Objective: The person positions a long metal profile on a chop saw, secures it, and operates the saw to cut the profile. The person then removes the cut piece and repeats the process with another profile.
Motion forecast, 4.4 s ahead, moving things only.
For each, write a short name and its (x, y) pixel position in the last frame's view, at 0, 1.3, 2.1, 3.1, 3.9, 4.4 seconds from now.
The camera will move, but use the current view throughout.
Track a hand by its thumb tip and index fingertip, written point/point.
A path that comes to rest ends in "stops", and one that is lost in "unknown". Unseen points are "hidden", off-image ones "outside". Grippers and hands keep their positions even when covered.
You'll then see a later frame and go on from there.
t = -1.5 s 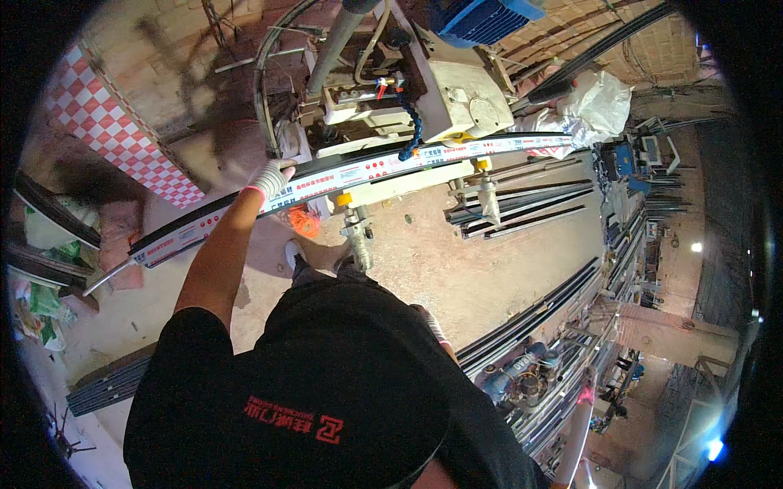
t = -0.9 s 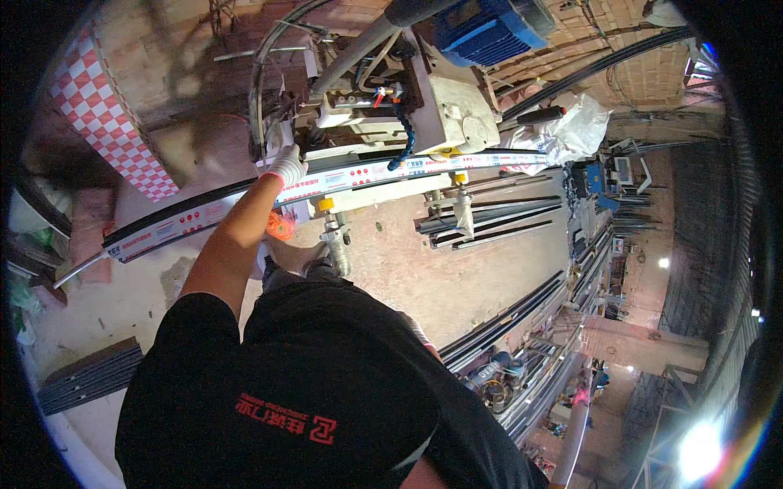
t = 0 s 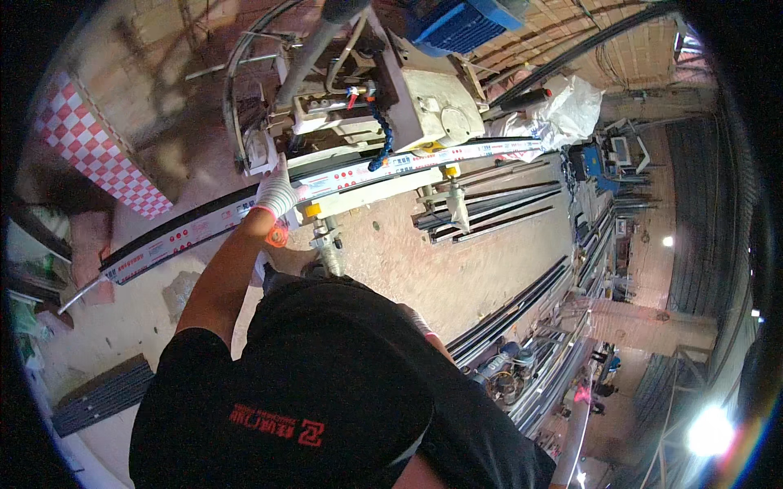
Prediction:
long curved metal profile with printed white film: (349, 177) (396, 173) (423, 163) (396, 172) (391, 163) (392, 163)
left hand: (305, 190)/(279, 151) (299, 219)/(260, 173) (293, 217)/(260, 178) (282, 221)/(254, 189) (256, 201)/(241, 169) (271, 198)/(252, 168)
right hand: (389, 311)/(389, 309) (457, 138)/(457, 140) (458, 135)/(457, 136) (466, 134)/(464, 131) (445, 141)/(449, 127) (442, 146)/(446, 127)

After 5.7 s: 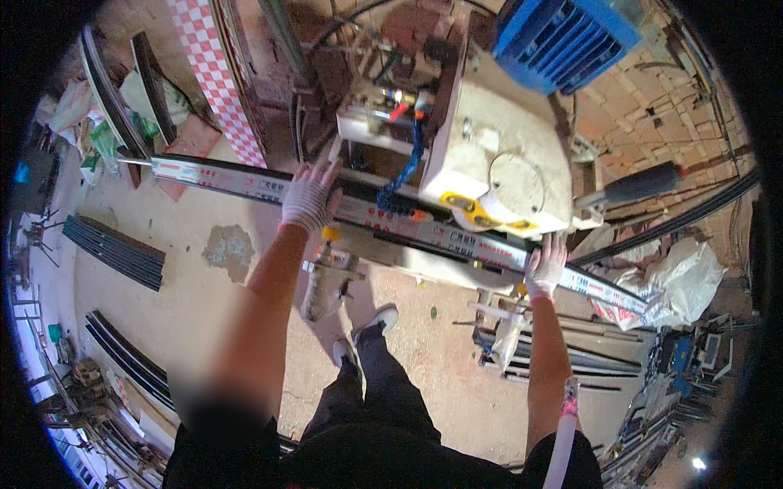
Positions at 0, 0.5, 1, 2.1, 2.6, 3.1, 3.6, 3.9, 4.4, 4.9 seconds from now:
long curved metal profile with printed white film: (404, 222) (435, 250) (435, 250) (435, 250) (435, 250) (422, 227) (420, 225) (418, 221) stops
long machine lever with black grip and red button: (284, 31) (284, 31) outside (161, 87) (162, 88) (180, 85) stops
cream cutting head with blue motor and handle: (502, 153) (502, 153) (509, 150) (497, 154) (500, 157) (503, 164) (506, 168) (503, 173) (497, 165) (499, 159)
left hand: (338, 193)/(334, 162) (257, 66)/(232, 48) unknown
right hand: (536, 250)/(550, 231) (632, 154)/(650, 137) (628, 124)/(621, 129) (616, 128)/(617, 126) (618, 131)/(607, 134) (620, 141)/(610, 146) (624, 151)/(614, 152) (626, 149)/(615, 154) (623, 139)/(613, 144) (623, 137)/(611, 141)

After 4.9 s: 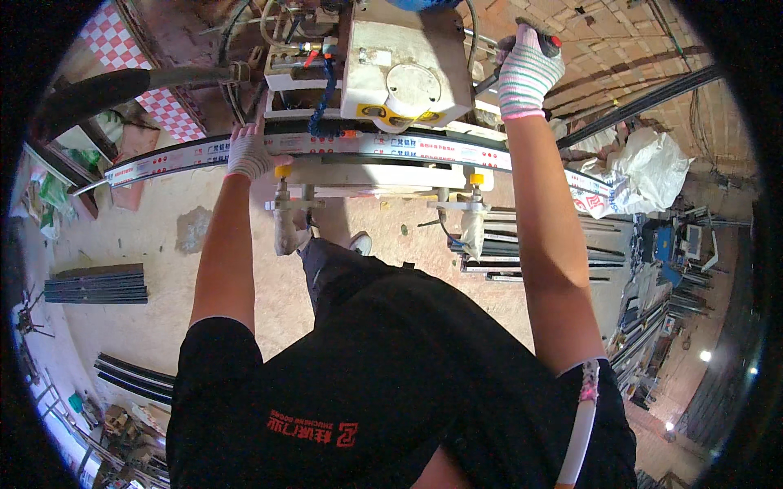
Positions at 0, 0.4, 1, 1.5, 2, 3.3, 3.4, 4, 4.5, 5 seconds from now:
long curved metal profile with printed white film: (365, 144) (358, 146) (353, 144) (353, 144) (353, 144) (351, 127) (355, 126) (387, 103) (389, 96) (386, 108)
left hand: (290, 164)/(260, 117) (285, 166)/(255, 135) outside/(633, 426) (287, 388)/(418, 232) (207, 341)/(216, 335) (251, 358)/(236, 353) (250, 349)/(240, 341) (177, 343)/(202, 274) (178, 342)/(163, 283) (254, 165)/(271, 161)
right hand: (525, 24)/(515, 30) (500, 95)/(514, 80) (416, 247)/(419, 236) (416, 261)/(419, 254) (387, 241)/(389, 238) (334, 125)/(338, 100) (336, 125)/(337, 99) (346, 116)/(348, 90) (343, 114)/(356, 85) (345, 115)/(361, 87)

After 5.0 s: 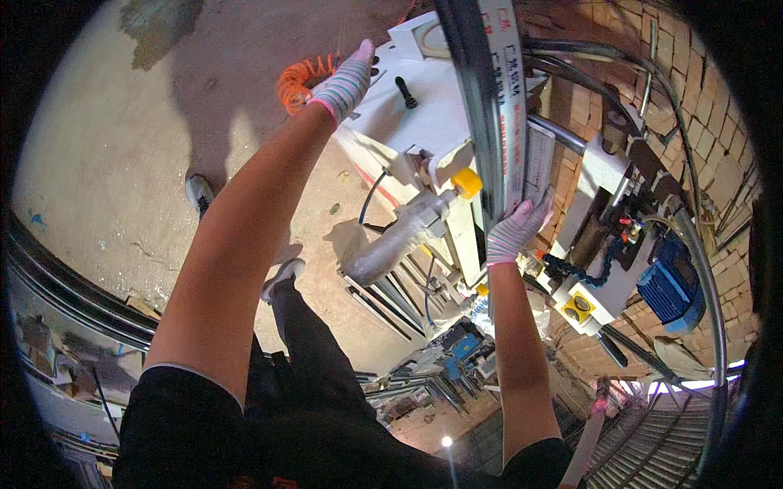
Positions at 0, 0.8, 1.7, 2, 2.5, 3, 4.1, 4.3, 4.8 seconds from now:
long curved metal profile with printed white film: (508, 183) (503, 183) (497, 184) (509, 219) stops
long machine lever with black grip and red button: (713, 318) (713, 318) (713, 318) (713, 318) (739, 336) (740, 350) (718, 343) (717, 343) (716, 356)
cream cutting head with blue motor and handle: (608, 287) (608, 287) (608, 287) (608, 287) (608, 287) (601, 283) (597, 280) stops
left hand: (366, 46)/(369, 58) (358, 37)/(376, 44) (180, 137)/(229, 104) unknown
right hand: (530, 199)/(551, 189) (529, 197)/(548, 185) (486, 201)/(516, 191) (432, 314)/(461, 303) (604, 350)/(609, 333) (619, 336)/(620, 317) (621, 323)/(613, 321) stops

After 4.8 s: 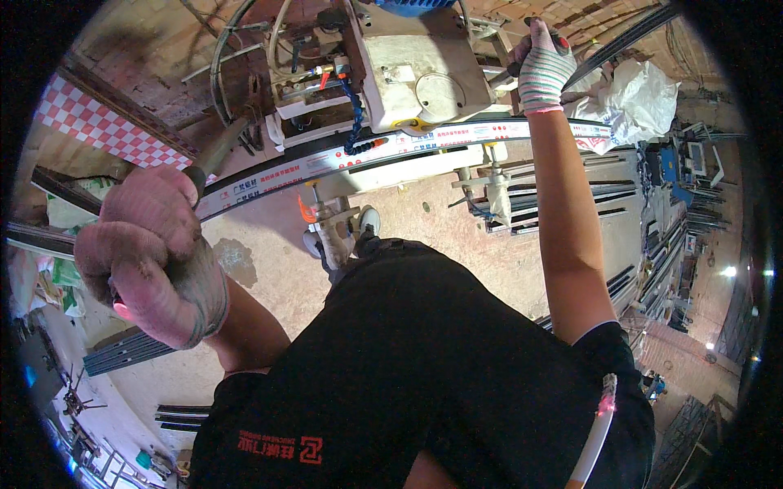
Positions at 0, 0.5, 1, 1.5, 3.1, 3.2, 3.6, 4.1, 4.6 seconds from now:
long machine lever with black grip and red button: (206, 165) (206, 169) (205, 171) (204, 170) (205, 165) (205, 165) (202, 170) (203, 179) (217, 196)
left hand: (128, 255)/(155, 254) (133, 263)/(159, 261) (129, 265)/(159, 258) (124, 251)/(155, 258) (133, 254)/(157, 250) (134, 256)/(158, 251) (136, 256)/(157, 257) (147, 272)/(168, 272) (195, 303)/(204, 296)

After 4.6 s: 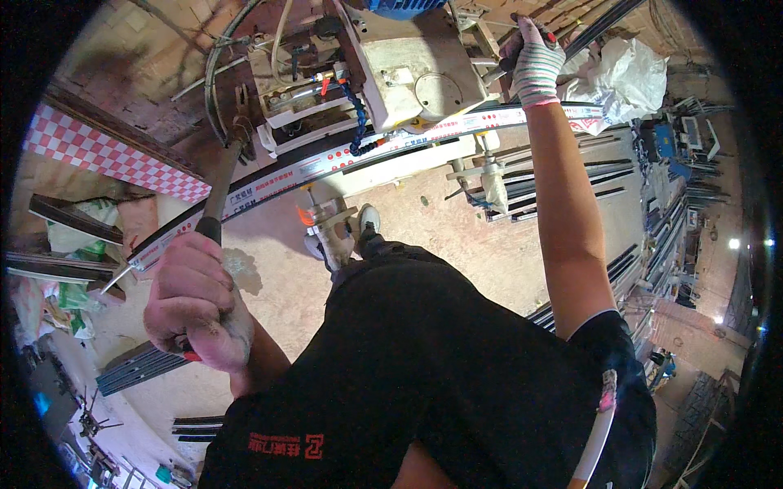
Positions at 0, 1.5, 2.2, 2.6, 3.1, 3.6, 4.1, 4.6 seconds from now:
long machine lever with black grip and red button: (214, 210) (210, 189) (215, 191) (211, 199) (206, 206) (201, 205) (200, 211) (197, 214)
left hand: (200, 316)/(209, 308) (228, 346)/(216, 302) (220, 326)/(222, 308) (214, 314)/(222, 308) (206, 326)/(217, 311) (210, 317)/(218, 313) (204, 306)/(218, 315) (204, 310)/(210, 312)

